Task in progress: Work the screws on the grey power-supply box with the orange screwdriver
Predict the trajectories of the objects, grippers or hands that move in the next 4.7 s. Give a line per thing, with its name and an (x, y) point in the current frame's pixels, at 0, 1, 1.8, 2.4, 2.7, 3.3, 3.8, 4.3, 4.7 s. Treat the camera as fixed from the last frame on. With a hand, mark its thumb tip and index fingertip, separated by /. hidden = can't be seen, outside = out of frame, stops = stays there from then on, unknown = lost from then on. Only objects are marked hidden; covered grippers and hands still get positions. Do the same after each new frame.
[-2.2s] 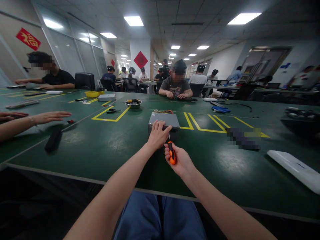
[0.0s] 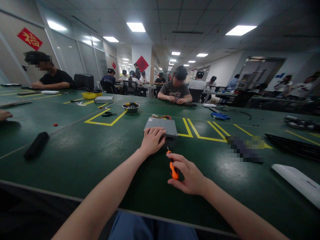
orange and black screwdriver: (171, 163) (168, 160) (170, 164) (169, 161) (173, 163) (173, 163) (170, 163) (173, 161) (184, 159)
right hand: (169, 181)/(168, 167) (167, 183)/(163, 168) (166, 181)/(166, 165) (167, 180)/(162, 167) (169, 180)/(167, 162) (171, 169)/(167, 162) (168, 174)/(164, 165) (172, 176)/(170, 164) (185, 174)/(180, 164)

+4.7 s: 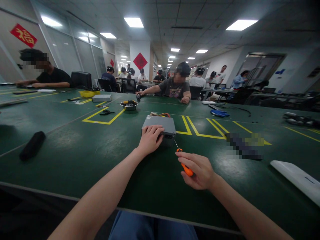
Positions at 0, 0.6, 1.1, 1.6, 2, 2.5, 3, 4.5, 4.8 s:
orange and black screwdriver: (182, 157) (181, 158) (175, 161) (177, 161) (180, 158) (178, 159) (176, 161) stops
right hand: (183, 172)/(177, 162) (181, 171)/(176, 161) (175, 180)/(172, 165) (179, 179)/(173, 165) (183, 178)/(175, 163) (180, 179)/(173, 165) (177, 182)/(172, 168) (176, 181)/(170, 167) (174, 182)/(174, 170)

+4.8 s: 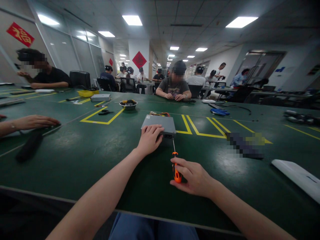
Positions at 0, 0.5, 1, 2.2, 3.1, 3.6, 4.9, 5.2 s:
orange and black screwdriver: (176, 163) (175, 163) (175, 161) (165, 162) stops
right hand: (174, 183)/(174, 171) (174, 182)/(174, 171) (174, 181)/(174, 169) (165, 182)/(160, 173) (164, 183)/(164, 174) (164, 182)/(164, 174) (165, 182)/(161, 172) (164, 183)/(161, 170)

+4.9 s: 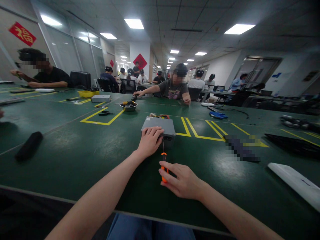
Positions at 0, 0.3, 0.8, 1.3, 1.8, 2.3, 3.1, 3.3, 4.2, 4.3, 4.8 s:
orange and black screwdriver: (164, 163) (165, 163) (164, 163) (164, 162) (164, 162) (164, 163) (166, 163) (165, 163) (172, 165) (175, 164) (178, 162)
right hand: (164, 183)/(160, 173) (164, 184)/(160, 171) (163, 185)/(159, 171) (163, 184)/(159, 171) (164, 184)/(158, 171) (164, 184)/(160, 172) (164, 184)/(158, 173) (164, 184)/(162, 174) (172, 183)/(168, 172) (175, 181)/(171, 172) (178, 177)/(173, 169)

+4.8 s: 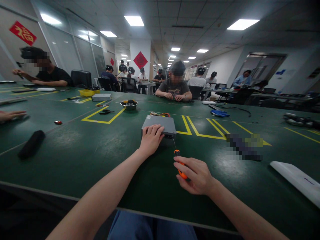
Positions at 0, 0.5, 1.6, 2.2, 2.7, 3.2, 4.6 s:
right hand: (179, 175)/(174, 167) (176, 179)/(171, 166) (175, 177)/(174, 166) (175, 181)/(174, 169) (175, 182)/(175, 166) (174, 181)/(174, 167) (179, 178)/(175, 167)

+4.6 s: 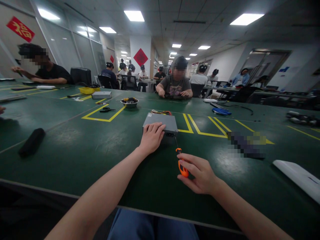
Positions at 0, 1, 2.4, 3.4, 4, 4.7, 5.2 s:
orange and black screwdriver: (181, 159) (178, 159) (172, 159) (167, 159) stops
left hand: (163, 133)/(166, 127) (163, 133)/(166, 126) (163, 133)/(166, 127) (165, 140)/(170, 128) (162, 137)/(169, 127) (163, 134)/(169, 128) unknown
right hand: (181, 176)/(177, 165) (179, 178)/(173, 164) (171, 176)/(170, 165) (167, 180)/(162, 167) (168, 179)/(161, 167) (167, 180)/(166, 169) (168, 180)/(167, 167)

